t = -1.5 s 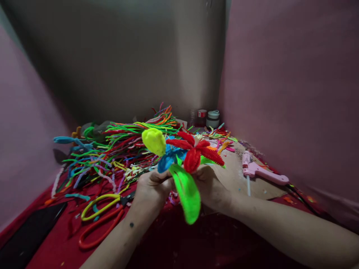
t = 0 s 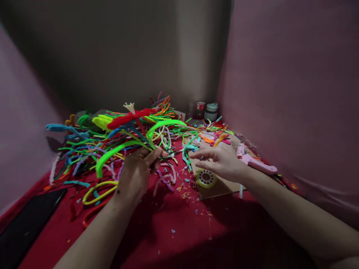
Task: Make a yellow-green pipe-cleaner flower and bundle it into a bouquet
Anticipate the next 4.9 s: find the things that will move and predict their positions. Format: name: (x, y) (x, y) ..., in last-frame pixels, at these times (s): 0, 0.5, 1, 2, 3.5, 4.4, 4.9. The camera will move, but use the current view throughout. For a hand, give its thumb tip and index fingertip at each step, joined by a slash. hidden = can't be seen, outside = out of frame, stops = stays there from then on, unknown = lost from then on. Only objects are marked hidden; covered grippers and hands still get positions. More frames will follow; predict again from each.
pipe-cleaner flower bouquet: (137, 134) (145, 137) (145, 134) (156, 141) (165, 142) (177, 147) (177, 147)
yellowish tape roll: (206, 178) (207, 170) (192, 157) (185, 162) hidden hidden hidden
left hand: (164, 149)/(167, 155) (169, 154)/(171, 152) (168, 152)/(172, 153) (169, 158)/(170, 158) (180, 162)/(181, 164) (188, 172)/(186, 175) (185, 171)/(185, 176)
right hand: (194, 166)/(187, 160) (207, 177)/(196, 155) (199, 153)/(188, 142) (191, 166)/(180, 145) (188, 159)/(186, 164) (181, 165)/(181, 171) (179, 167)/(179, 172)

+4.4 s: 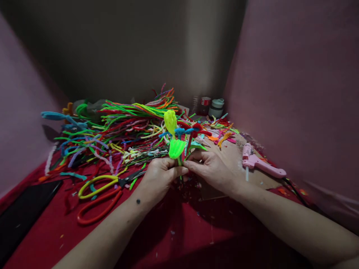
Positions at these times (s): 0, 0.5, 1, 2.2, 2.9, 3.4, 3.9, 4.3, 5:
pipe-cleaner flower bouquet: (181, 143) (181, 144) (183, 144) (195, 136) (195, 140) (195, 139) (192, 139) (191, 142) (188, 138)
left hand: (191, 171)/(189, 174) (188, 170)/(188, 175) (190, 172)/(189, 175) (187, 160)/(187, 157) (190, 161)/(188, 161) (186, 163)/(190, 167) (189, 163)/(186, 168) (191, 169)/(188, 176) (191, 160)/(193, 162)
right hand: (184, 164)/(184, 170) (182, 165)/(182, 170) (185, 165)/(182, 168) (192, 151)/(183, 153) (191, 153)/(180, 155) (188, 154)/(184, 161) (196, 156)/(187, 163) (193, 163)/(185, 165) (189, 155)/(190, 161)

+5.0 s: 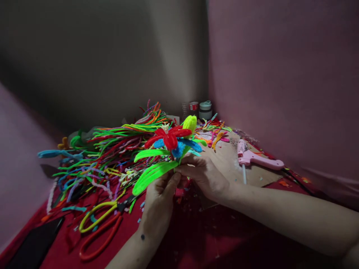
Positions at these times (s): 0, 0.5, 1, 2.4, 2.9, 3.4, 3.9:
pipe-cleaner flower bouquet: (174, 151) (174, 151) (182, 156) (179, 151) (178, 151) (176, 152) (177, 155)
left hand: (181, 172)/(184, 174) (180, 175)/(176, 178) (181, 185)/(179, 192) (183, 177)/(184, 188) (186, 181)/(187, 192) (183, 176)/(186, 187) (181, 186)/(187, 195)
right hand: (176, 169)/(179, 174) (175, 172)/(176, 182) unknown

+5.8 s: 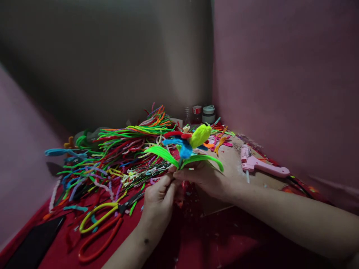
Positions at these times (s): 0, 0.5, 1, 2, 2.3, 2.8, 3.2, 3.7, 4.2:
pipe-cleaner flower bouquet: (183, 153) (183, 150) (184, 151) (188, 148) (188, 147) (184, 151) stops
left hand: (182, 181)/(183, 189) (185, 178)/(185, 190) (180, 183)/(185, 194) (178, 173)/(184, 182) (184, 178)/(187, 182) (186, 181)/(186, 187) (189, 182)/(191, 187) (182, 192)/(189, 199) (187, 188)/(188, 186)

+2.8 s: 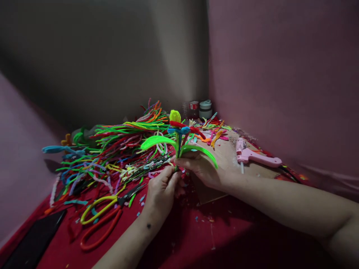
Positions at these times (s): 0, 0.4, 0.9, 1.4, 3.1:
left hand: (182, 173)/(182, 179) (184, 172)/(186, 177) (177, 181)/(183, 187) (182, 179)/(183, 177) (182, 173)/(180, 167)
right hand: (175, 159)/(181, 177) (176, 160)/(176, 179) (180, 170)/(170, 174) (176, 163)/(175, 169) (173, 161)/(182, 174)

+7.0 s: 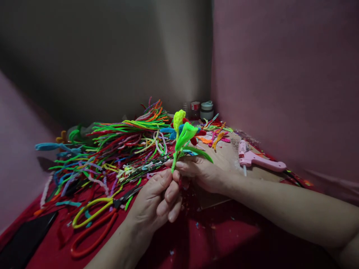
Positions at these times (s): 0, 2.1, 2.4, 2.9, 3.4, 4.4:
pipe-cleaner flower bouquet: (182, 140) (181, 145) (186, 145) (190, 144) (190, 143) (192, 148)
left hand: (176, 172)/(182, 179) (180, 165)/(183, 172) (185, 165)/(188, 172) (190, 160)/(192, 166) (191, 163)/(194, 169) (97, 223)/(107, 208)

